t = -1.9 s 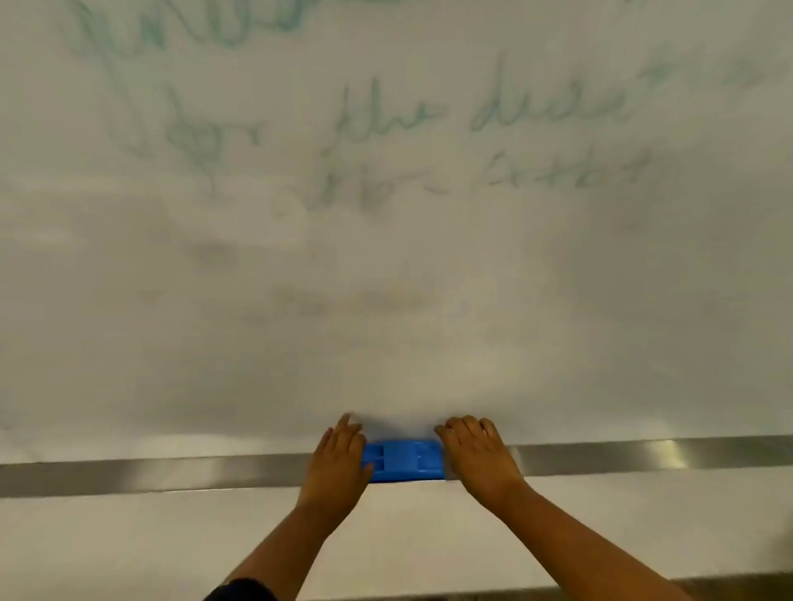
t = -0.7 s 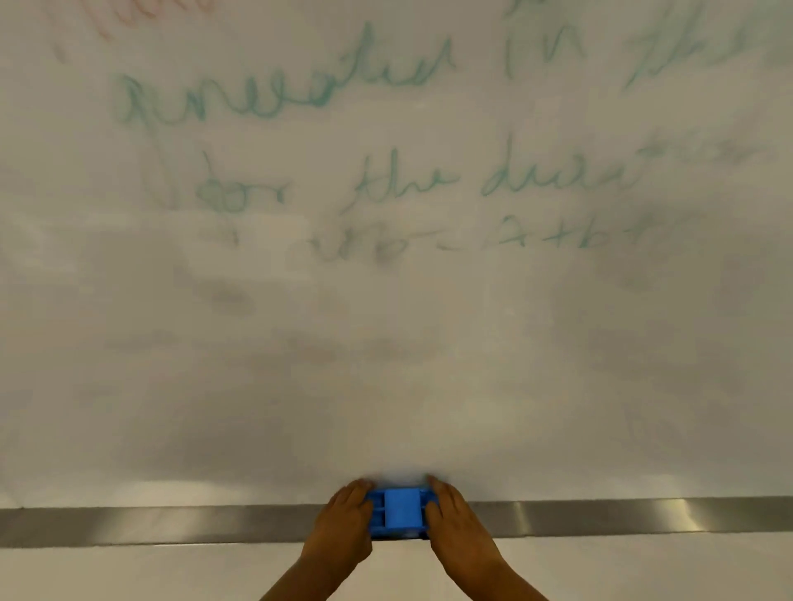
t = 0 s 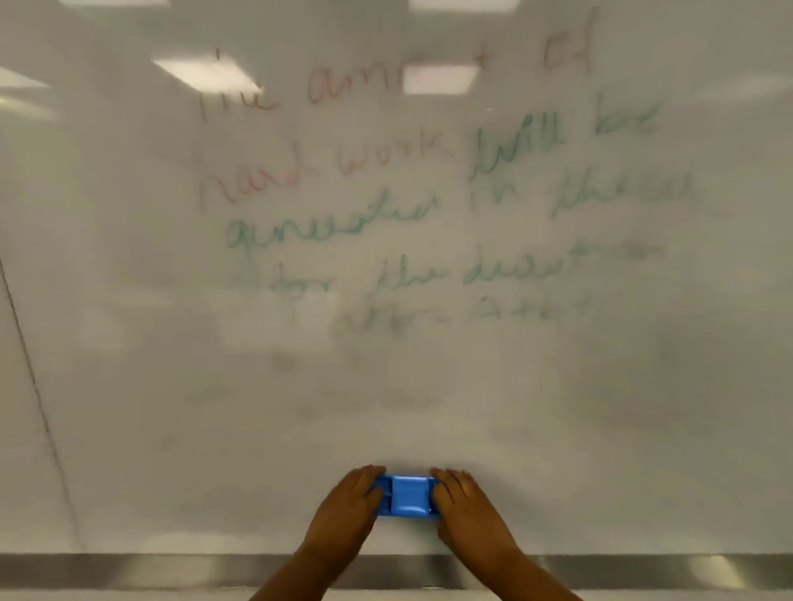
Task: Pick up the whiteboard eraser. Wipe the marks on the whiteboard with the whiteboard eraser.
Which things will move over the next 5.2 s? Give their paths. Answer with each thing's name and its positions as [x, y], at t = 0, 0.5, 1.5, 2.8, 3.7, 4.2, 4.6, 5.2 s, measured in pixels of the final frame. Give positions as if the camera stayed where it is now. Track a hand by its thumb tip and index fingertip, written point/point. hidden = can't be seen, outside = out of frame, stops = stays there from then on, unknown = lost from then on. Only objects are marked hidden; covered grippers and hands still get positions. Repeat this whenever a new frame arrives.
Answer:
blue whiteboard eraser: [409, 496] [398, 378] [300, 44] [203, 39] [203, 184] [276, 104] [242, 240] [351, 125]
left hand: [379, 489]/[389, 456] [352, 418]/[363, 393] [206, 275]/[134, 178] [163, 202]/[131, 168] [164, 206]/[135, 170] [166, 206]/[134, 169] [167, 208]/[136, 171] [176, 214]/[142, 173]
right hand: [442, 572]/[431, 518] [430, 415]/[420, 380] [324, 82]/[309, 21] [204, 77]/[193, 18] [207, 206]/[199, 181] [280, 125]/[278, 93] [247, 257]/[237, 233] [348, 144]/[355, 114]

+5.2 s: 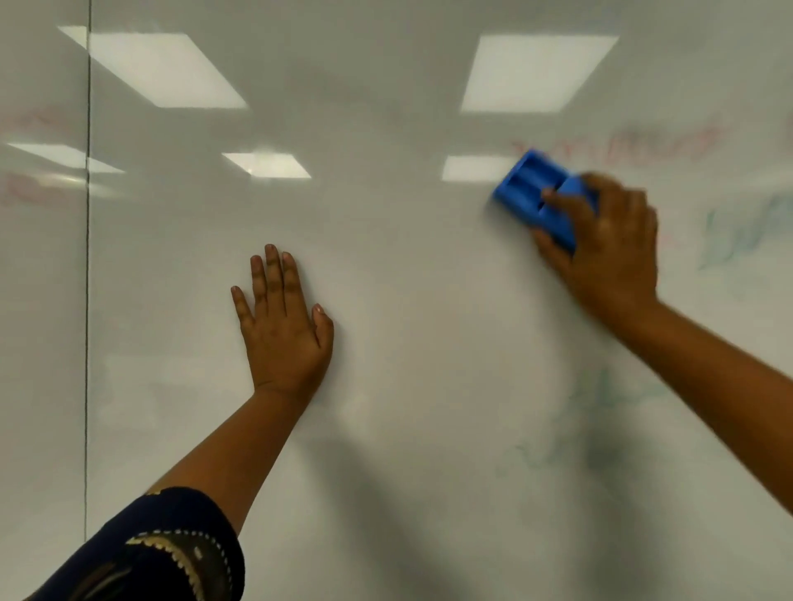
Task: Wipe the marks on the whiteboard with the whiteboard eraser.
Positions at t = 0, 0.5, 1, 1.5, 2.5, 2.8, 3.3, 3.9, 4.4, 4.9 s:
blue whiteboard eraser: [548, 202] [476, 393] [653, 112] [526, 437] [553, 400] [663, 178] [488, 105] [714, 101] [790, 94] outside
left hand: [314, 302]/[280, 253] [423, 287]/[413, 233] [470, 260]/[459, 205] [469, 259]/[458, 206] [467, 262]/[457, 208] [466, 261]/[457, 209] [469, 263]/[457, 210] [465, 265]/[455, 211] [617, 251]/[601, 192] [616, 245]/[600, 190]
right hand: [543, 224]/[558, 189] [475, 414]/[465, 389] [646, 140]/[668, 98] [526, 446]/[514, 433] [557, 409]/[541, 393] [642, 209]/[672, 167] [467, 133]/[493, 92] [690, 128]/[725, 88] [769, 122]/outside outside

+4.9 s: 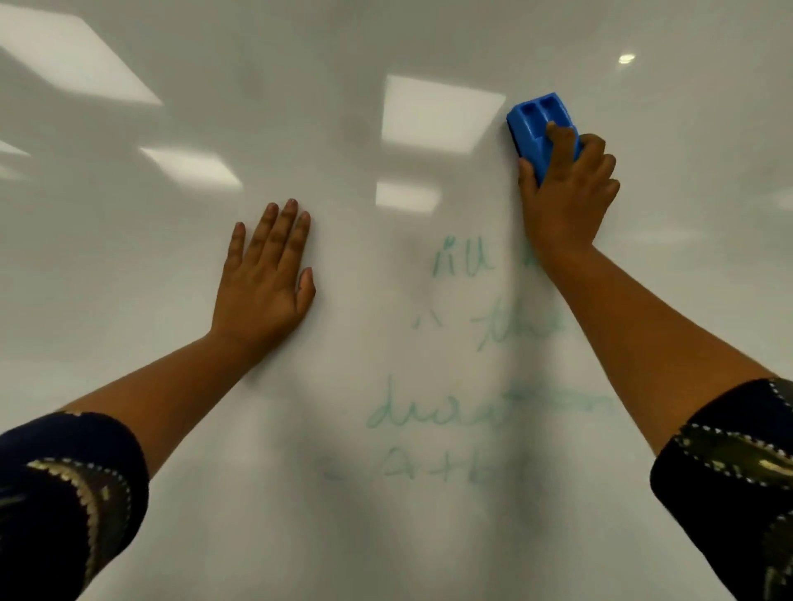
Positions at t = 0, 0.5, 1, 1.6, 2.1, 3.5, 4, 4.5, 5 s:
blue whiteboard eraser: [546, 140] [427, 286] [344, 519] [527, 165] [450, 554] [573, 536] [682, 240] [528, 388] [645, 229]
left hand: [307, 267]/[300, 213] [304, 269]/[300, 215] [301, 268]/[299, 217] [297, 267]/[299, 216] [293, 269]/[298, 215] [460, 366]/[463, 313] [457, 366]/[461, 315] [468, 370]/[454, 320] [289, 300]/[267, 242]
right hand: [529, 161]/[561, 131] [420, 311]/[427, 278] [359, 513]/[328, 518] [515, 190]/[537, 157] [459, 561]/[433, 551] [621, 576]/[570, 531] [680, 279]/[691, 225] [562, 448]/[535, 385] [619, 261]/[663, 212]

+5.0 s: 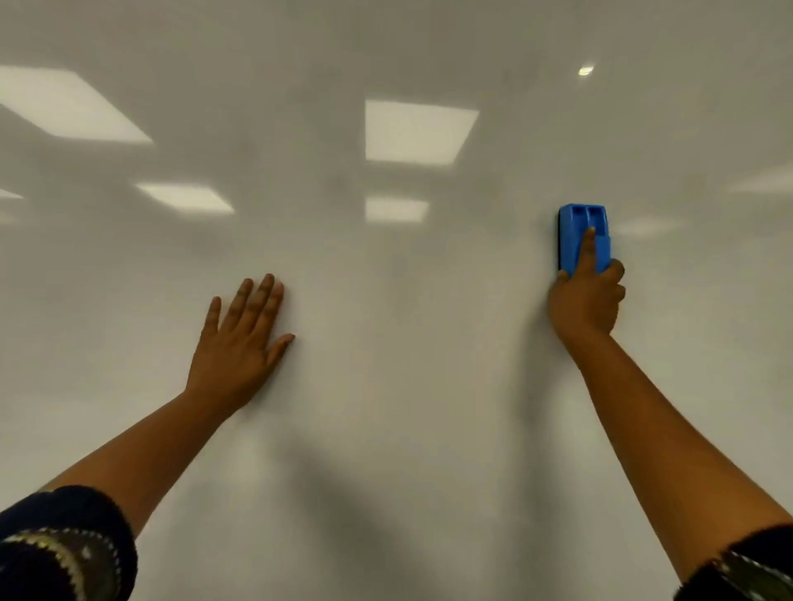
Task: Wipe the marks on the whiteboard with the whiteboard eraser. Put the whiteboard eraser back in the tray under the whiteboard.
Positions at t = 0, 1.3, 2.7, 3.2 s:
blue whiteboard eraser: [585, 244] [281, 561] outside outside
left hand: [290, 330]/[267, 282] [254, 598]/[265, 535] outside outside
right hand: [567, 272]/[598, 229] outside/[262, 557] outside outside

